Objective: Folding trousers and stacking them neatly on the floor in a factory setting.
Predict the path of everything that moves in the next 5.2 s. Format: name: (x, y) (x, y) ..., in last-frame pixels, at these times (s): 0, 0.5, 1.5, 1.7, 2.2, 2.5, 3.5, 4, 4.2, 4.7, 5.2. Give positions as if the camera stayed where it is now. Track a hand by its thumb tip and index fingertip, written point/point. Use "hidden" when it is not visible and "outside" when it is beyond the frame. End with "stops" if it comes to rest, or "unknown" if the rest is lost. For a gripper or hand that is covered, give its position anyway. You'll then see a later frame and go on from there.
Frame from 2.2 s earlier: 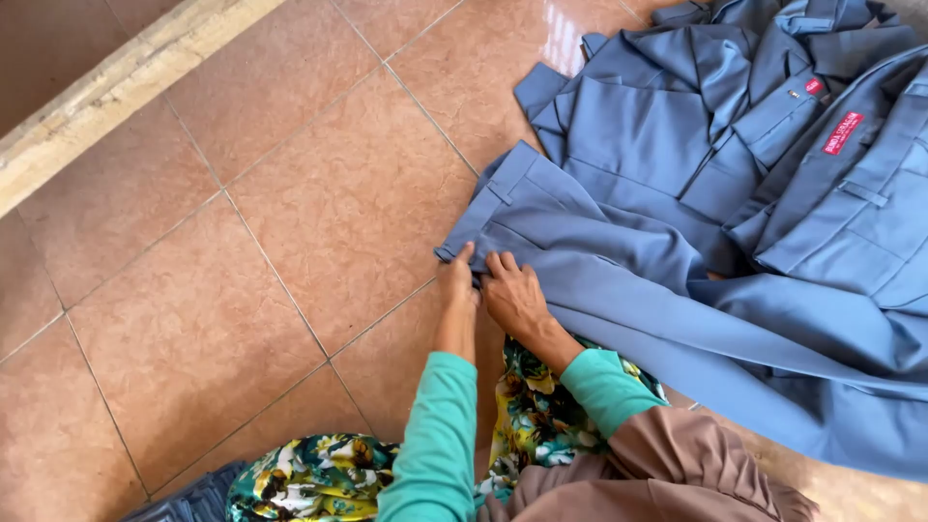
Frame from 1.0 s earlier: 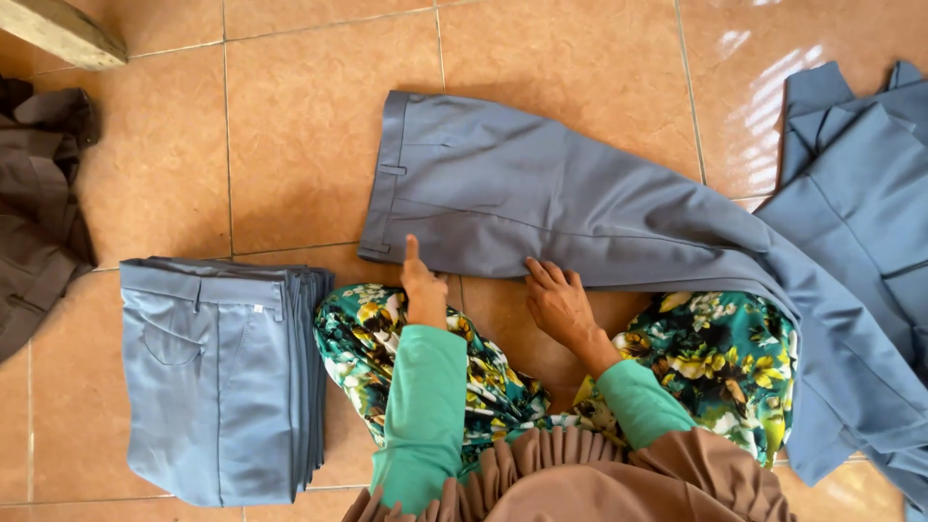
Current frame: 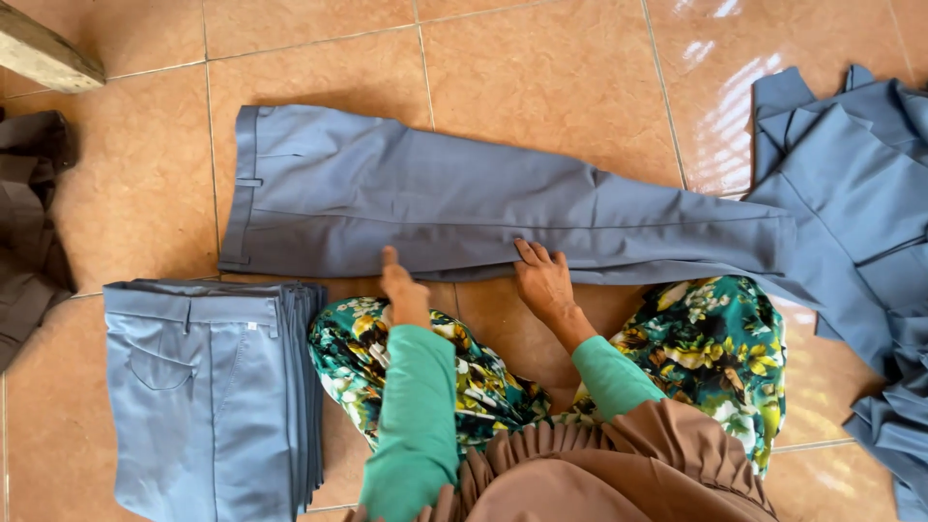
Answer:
blue-grey trousers: (500, 207) (483, 196) (470, 206) (472, 206) (433, 148) (456, 118) (442, 199) (440, 202) (440, 203) (444, 203) (592, 203)
left hand: (385, 247)/(390, 273) (369, 219)/(394, 215) (477, 241)/(481, 258) (469, 247)/(478, 254) (395, 143)/(403, 159) (339, 152)/(348, 147) (462, 268)/(463, 259) (449, 272)/(450, 267) (452, 274)/(454, 267) (467, 253)/(460, 224) (634, 265)/(636, 232)
right hand: (523, 267)/(519, 265) (585, 252)/(579, 249) (554, 278)/(558, 285) (545, 288)/(550, 283) (642, 181)/(625, 180) (656, 159)/(649, 142) (630, 244)/(640, 242) (622, 258)/(635, 261) (623, 261)/(639, 254) (611, 231)/(635, 219) (879, 161)/(883, 132)

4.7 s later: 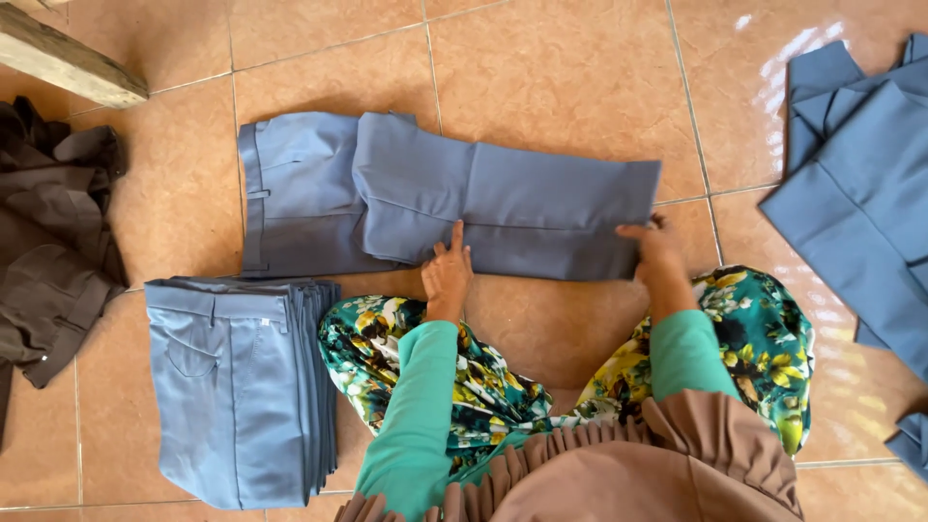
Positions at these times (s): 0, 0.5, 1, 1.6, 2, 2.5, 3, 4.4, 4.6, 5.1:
blue-grey trousers: (442, 200) (585, 198) (503, 193) (486, 201) (523, 204) (557, 200) (541, 221) (534, 220) (525, 217) (520, 218)
left hand: (465, 249)/(459, 221) (635, 262)/(640, 227) (529, 201)/(542, 198) (474, 240)/(460, 217) (529, 260)/(523, 234) (504, 212)/(529, 224) (467, 262)/(453, 247) (493, 243)/(480, 214) (489, 241)/(475, 214) (486, 242)/(472, 216)
right hand: (613, 226)/(641, 213) (887, 150)/(898, 117) (563, 174)/(587, 133) (644, 223)/(664, 204) (675, 197)/(684, 173) (521, 232)/(539, 183) (608, 252)/(627, 222) (597, 153)/(608, 124) (537, 198)/(542, 168) (570, 258)/(582, 227)

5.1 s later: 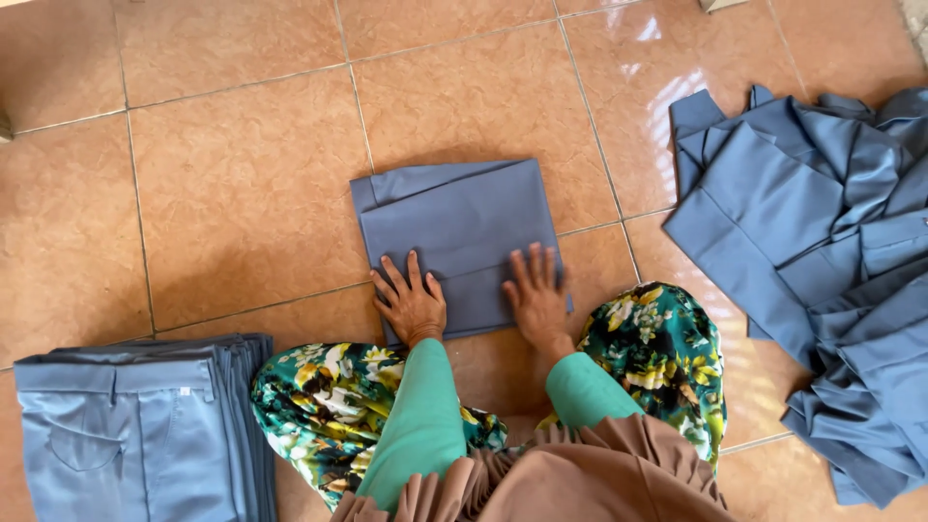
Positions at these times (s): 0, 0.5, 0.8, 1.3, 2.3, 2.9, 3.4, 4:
blue-grey trousers: (458, 249) (473, 253) (478, 269) (409, 293) (482, 253) (488, 255) (488, 255) (478, 254)
left hand: (427, 275)/(411, 251) (425, 293)/(376, 287) (440, 302)/(403, 305) (416, 273)/(357, 273) (523, 344)/(520, 353) (394, 207)/(384, 218) (387, 210)/(372, 202) (526, 326)/(531, 345)
right hand: (509, 284)/(518, 254) (514, 307)/(530, 266) (510, 355)/(520, 282) (486, 327)/(486, 304) (552, 285)/(571, 264) (499, 284)/(504, 253) (501, 284)/(507, 254) (551, 274)/(579, 246)

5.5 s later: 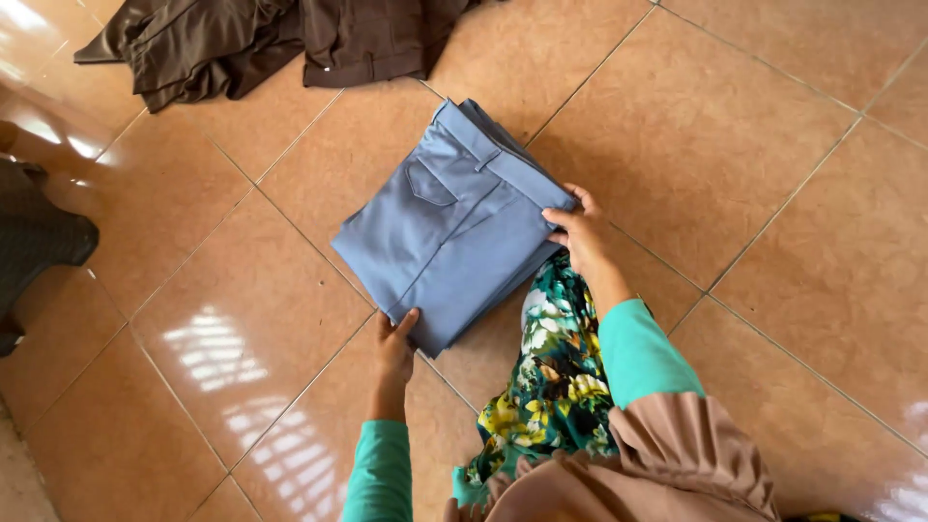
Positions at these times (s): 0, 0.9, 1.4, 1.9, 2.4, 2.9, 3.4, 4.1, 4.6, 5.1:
left hand: (416, 306)/(393, 293) (499, 243)/(485, 212) (524, 230)/(512, 198) (654, 256)/(661, 221) (741, 307)/(757, 277) (899, 428)/(924, 399) outside outside outside outside
right hand: (543, 209)/(566, 183) (529, 220)/(536, 186) (533, 229)/(536, 195) (662, 259)/(691, 234) (761, 313)/(803, 295) (924, 453)/outside outside outside outside outside

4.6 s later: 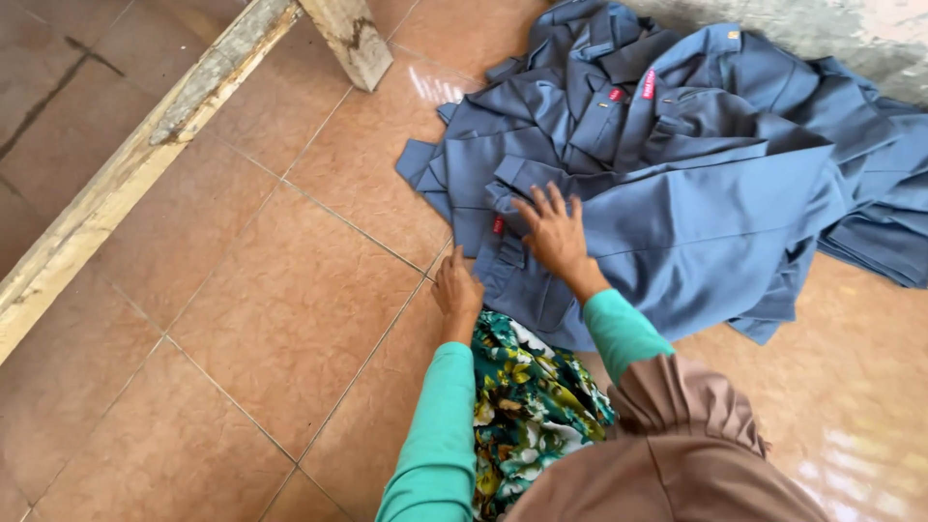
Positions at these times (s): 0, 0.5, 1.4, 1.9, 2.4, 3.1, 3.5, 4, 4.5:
blue-grey trousers: (674, 239) (671, 234) (658, 231) (625, 218) (552, 225) (424, 297) (374, 336) (350, 356) (265, 414)
left hand: (473, 277)/(460, 245) (500, 246)/(498, 236) (461, 239)/(466, 228) (415, 211)/(421, 192) (321, 313)/(326, 312) (250, 501)/(256, 499) (243, 498)/(259, 519) (268, 472)/(299, 464) outside/(208, 501)
right hand: (528, 242)/(516, 204) (531, 216)/(532, 210) (571, 205)/(558, 208) (587, 166)/(602, 165) (474, 253)/(482, 255) (366, 359)/(368, 360) (317, 434)/(319, 434) (374, 394)/(377, 395) (336, 326)/(329, 334)

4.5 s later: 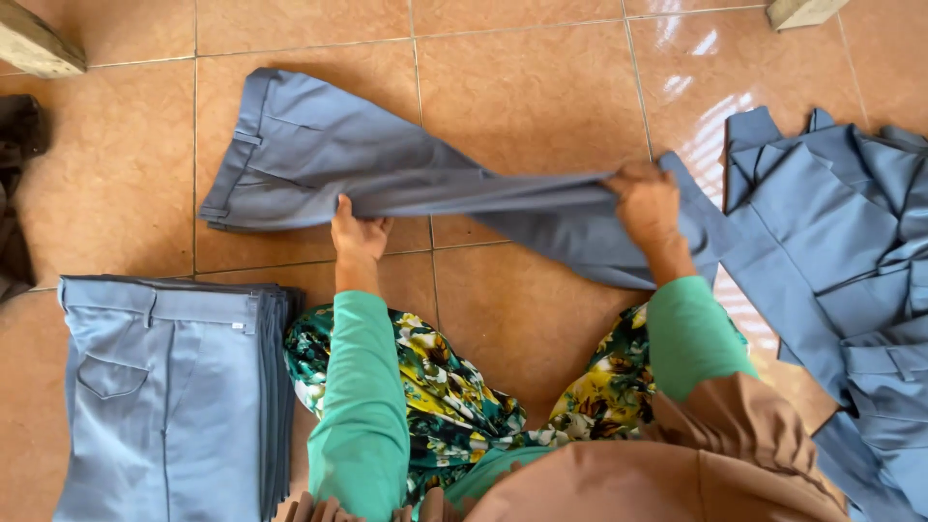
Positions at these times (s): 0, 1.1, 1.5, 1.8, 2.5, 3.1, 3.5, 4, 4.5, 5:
blue-grey trousers: (457, 188) (432, 204) (411, 163) (428, 132) (425, 186) (404, 189) (418, 183) (423, 205) (417, 198) (426, 197)
left hand: (337, 194)/(355, 203) (464, 244)/(465, 269) (397, 133)/(409, 154) (322, 134)/(341, 143) (393, 267)/(394, 266) (391, 230)/(385, 253) (381, 227)/(377, 231) (375, 246)/(363, 257) (373, 231)/(366, 239) (452, 240)/(428, 222)
right hand: (623, 192)/(606, 191) (555, 285)/(538, 266) (635, 191)/(622, 196) (675, 159)/(652, 151) (608, 183)/(607, 178) (552, 149)/(570, 137) (626, 201)/(645, 181) (626, 247)/(632, 239) (622, 248)/(628, 243) (632, 246)/(641, 236)

